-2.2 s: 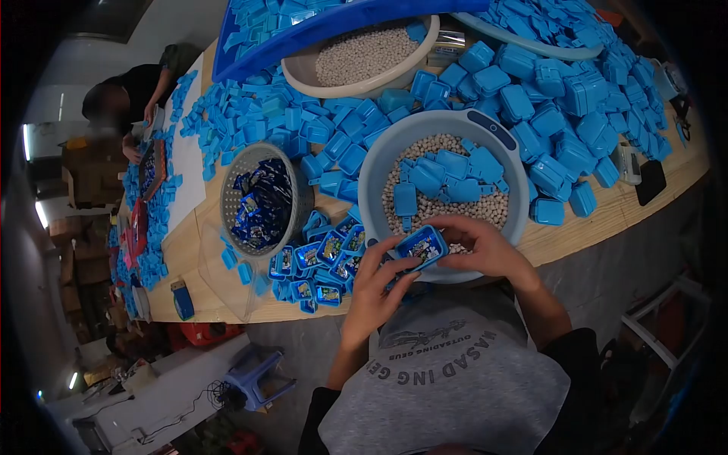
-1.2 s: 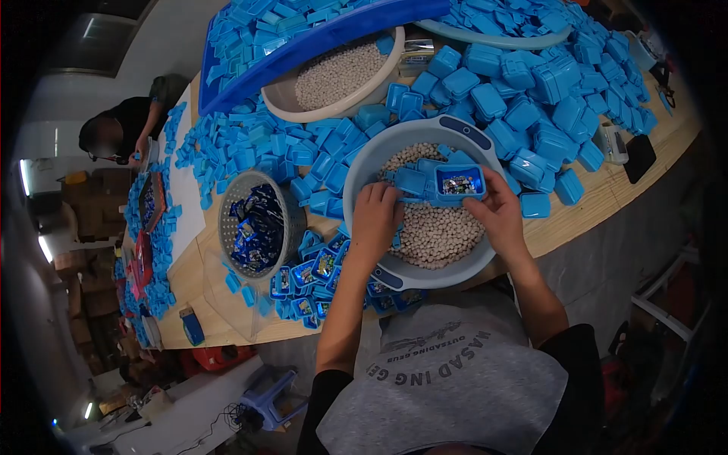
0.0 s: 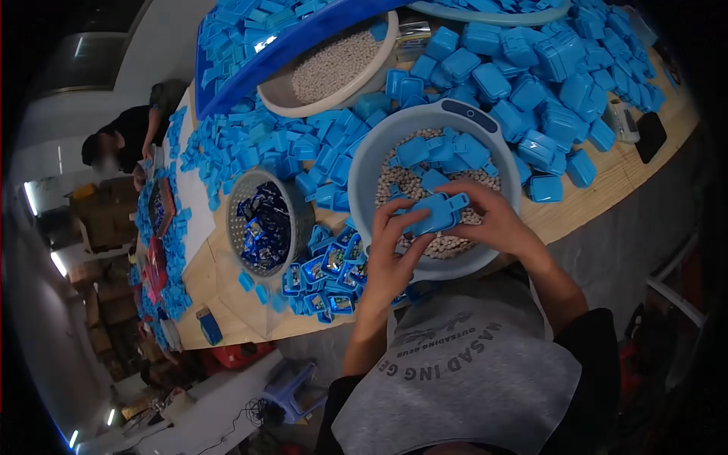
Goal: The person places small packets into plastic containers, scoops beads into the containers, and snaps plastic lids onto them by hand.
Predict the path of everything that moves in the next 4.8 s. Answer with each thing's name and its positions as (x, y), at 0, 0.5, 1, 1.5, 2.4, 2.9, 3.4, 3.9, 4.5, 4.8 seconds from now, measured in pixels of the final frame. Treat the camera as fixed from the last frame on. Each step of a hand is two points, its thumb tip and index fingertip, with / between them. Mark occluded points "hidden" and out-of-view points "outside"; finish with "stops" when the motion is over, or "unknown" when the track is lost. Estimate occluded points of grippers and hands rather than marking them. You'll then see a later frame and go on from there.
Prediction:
blue plastic container with packet: (435, 218) (437, 229) (445, 213) (424, 239) (423, 225) (427, 228) (437, 243) (437, 221) (434, 229) (434, 235)
blue plastic lid with tabs: (431, 213) (436, 223) (437, 212) (419, 239) (420, 222) (424, 225) (436, 239) (436, 218) (433, 227) (434, 232)
left hand: (426, 240)/(422, 215) (432, 249)/(434, 224) (203, 283)/(190, 268) (379, 261)/(356, 225) (434, 237)/(420, 205) (440, 240)/(419, 208) (453, 255)/(434, 222) (451, 235)/(423, 202) (450, 236)/(428, 198) (453, 246)/(418, 206)
right hand: (446, 234)/(438, 190) (451, 242)/(437, 201) (453, 225)/(447, 190) (439, 251)/(426, 211) (443, 238)/(425, 206) (453, 221)/(454, 210) (451, 231)/(452, 225) (448, 213)/(441, 194) (442, 226)/(442, 207) (446, 221)/(446, 216)

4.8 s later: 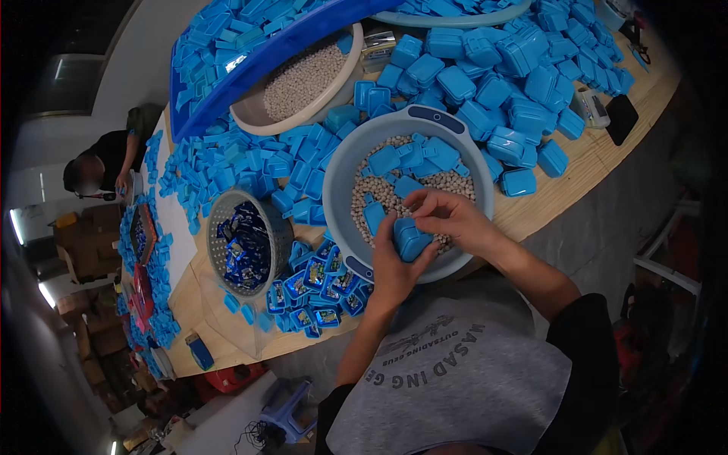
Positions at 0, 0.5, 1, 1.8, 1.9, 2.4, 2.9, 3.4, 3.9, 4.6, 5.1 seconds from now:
blue plastic container with packet: (411, 239) (414, 253) (401, 243) (520, 90) stops
blue plastic lid with tabs: (409, 235) (414, 250) (405, 241) hidden hidden hidden hidden hidden hidden hidden hidden
blue plastic container: hidden hidden hidden hidden hidden hidden (347, 223) (369, 227) (390, 235) (413, 246) (409, 225)
blue plastic container: hidden hidden hidden hidden hidden hidden (336, 206) (358, 208) (300, 189) (305, 212) (305, 212)
left hand: (430, 248)/(392, 212) (434, 254)/(405, 224) (391, 235)/(368, 210) (389, 227)/(378, 212) (386, 222)/(374, 205) (303, 210)/(297, 208) (321, 215)/(318, 207) (346, 221)/(336, 208) (305, 218)/(283, 206) (356, 242)/(354, 230) (372, 241)/(367, 225)
right hand: (421, 223)/(420, 219) (416, 233)/(408, 227) (412, 234)/(400, 217) (529, 100)/(536, 76) (530, 103)/(534, 78) (525, 123)/(526, 102) (373, 244)/(351, 217) (380, 239)/(368, 219) (419, 230)/(407, 222) (428, 240)/(412, 223) (424, 231)/(418, 216)

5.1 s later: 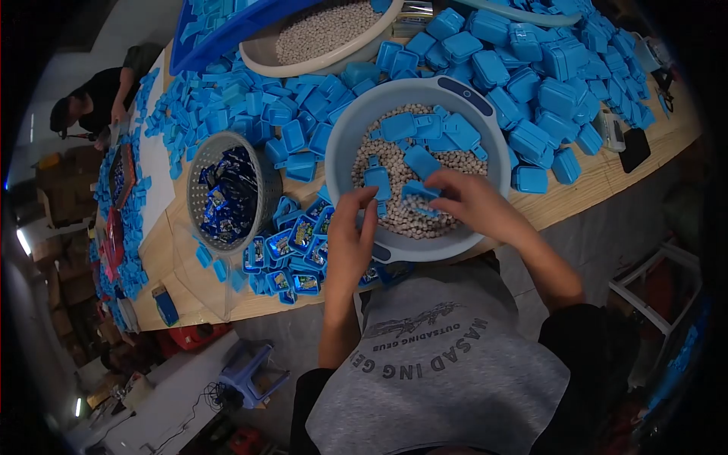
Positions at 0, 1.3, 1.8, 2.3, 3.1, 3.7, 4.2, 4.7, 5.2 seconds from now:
blue plastic container: (420, 198) (426, 185) (422, 190) (420, 185) (420, 208) (420, 214) (444, 163) (423, 188) (424, 203)
blue plastic tray with packet: hidden hidden hidden hidden (388, 197) (418, 208) (444, 158) (423, 183) hidden
blue plastic lid with tabs: (377, 184) (377, 184) (377, 184) (377, 184) (377, 184) (377, 184) (378, 174) (371, 178) (422, 196)
left hand: (377, 207)/(375, 190) (409, 195)/(416, 168) (364, 198)/(362, 170) (322, 250)/(310, 236) (385, 227)/(392, 208) (407, 230)/(415, 202) (390, 193)/(381, 176) (365, 186)/(362, 163) (415, 214)/(412, 184)
right hand: (435, 207)/(430, 190) (433, 212)/(424, 165) (434, 211)/(428, 165) (430, 211)/(426, 165) (434, 226)/(420, 181) (437, 225)/(423, 177) (453, 187)/(456, 139) (438, 209)/(432, 162) (433, 221)/(425, 174)

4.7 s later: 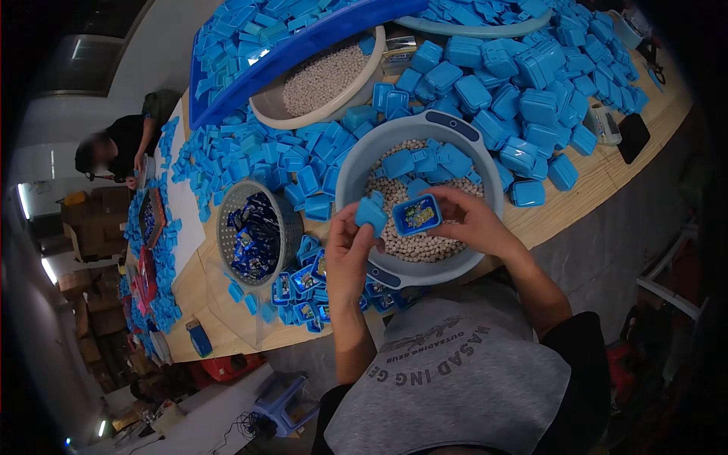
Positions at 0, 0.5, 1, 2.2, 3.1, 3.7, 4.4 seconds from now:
blue plastic container: (417, 218) (418, 231) (416, 238) (417, 257) (429, 281) (429, 289) (419, 270)
blue plastic lid with tabs: (371, 215) (418, 226) (415, 232) (420, 266) (431, 292) (431, 300) (424, 281)
left hand: (364, 223)/(361, 203) (411, 242)/(405, 216) (415, 251)/(404, 223) (427, 282)/(402, 230) (434, 306)/(419, 246) (433, 316)/(422, 254) (427, 281)/(414, 237)
right hand: (432, 236)/(423, 194) (429, 247)/(417, 206) (428, 252)/(415, 213) (440, 265)/(440, 243) (452, 283)/(450, 269) (446, 289)/(452, 277) (441, 258)/(433, 251)

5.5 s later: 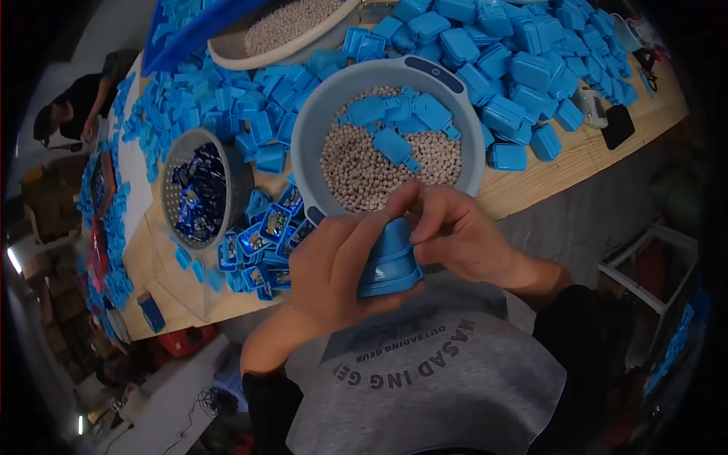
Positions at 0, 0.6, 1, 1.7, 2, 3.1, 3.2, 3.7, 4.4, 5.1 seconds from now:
blue plastic container: (390, 258) (366, 185) (359, 185) (358, 194) (356, 204) (353, 223) (357, 223) (353, 232) (365, 232) (360, 236)
blue plastic lid with tabs: (392, 279) (366, 202) (359, 203) (362, 205) (360, 212) (361, 228) (367, 228) (368, 233) (379, 229) (368, 253)
left hand: (400, 282)/(385, 210) (392, 220)/(372, 149) (384, 219)/(361, 147) (385, 228)/(362, 161) (382, 232)/(366, 174) (383, 255)/(362, 187) (387, 262)/(362, 189) (380, 273)/(359, 205) (399, 280)/(370, 208) (392, 270)/(354, 198)
right hand: (416, 259)/(424, 243) (392, 183)/(391, 170) (388, 204)/(389, 173) (396, 191)/(402, 172) (392, 198)/(398, 179) (390, 232)/(389, 180) (382, 240)/(383, 174) (382, 253)/(369, 180) (386, 252)/(370, 180) (394, 247)/(388, 217)

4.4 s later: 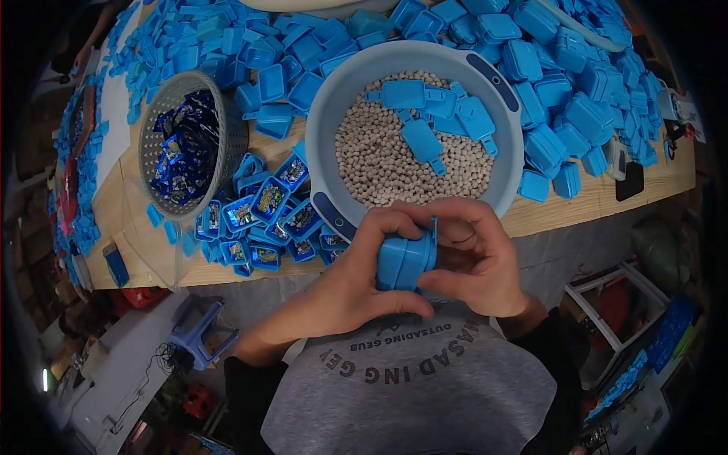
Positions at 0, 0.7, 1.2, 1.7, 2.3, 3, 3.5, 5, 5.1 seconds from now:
blue plastic container: (405, 262) (399, 263) (415, 295) (413, 264) (386, 235) (408, 267) (426, 298) hidden hidden
blue plastic lid with tabs: (423, 262) (404, 286) (412, 319) (419, 273) (391, 254) (408, 286) (423, 317) hidden hidden
left hand: (429, 316)/(417, 234) (417, 298)/(404, 221) (415, 335)/(433, 262) (425, 302)/(420, 226) (410, 278)/(372, 189) (426, 301)/(415, 226) (428, 321)/(442, 261) (249, 232)/(233, 226) (251, 209)/(236, 206)
right hand: (424, 288)/(429, 206) (434, 284)/(443, 256) (441, 318)/(458, 298) (430, 249)/(390, 210) (428, 260)/(431, 225) (436, 282)/(453, 266) (449, 298)/(426, 260) (499, 99)/(496, 81) (447, 126)/(442, 111)

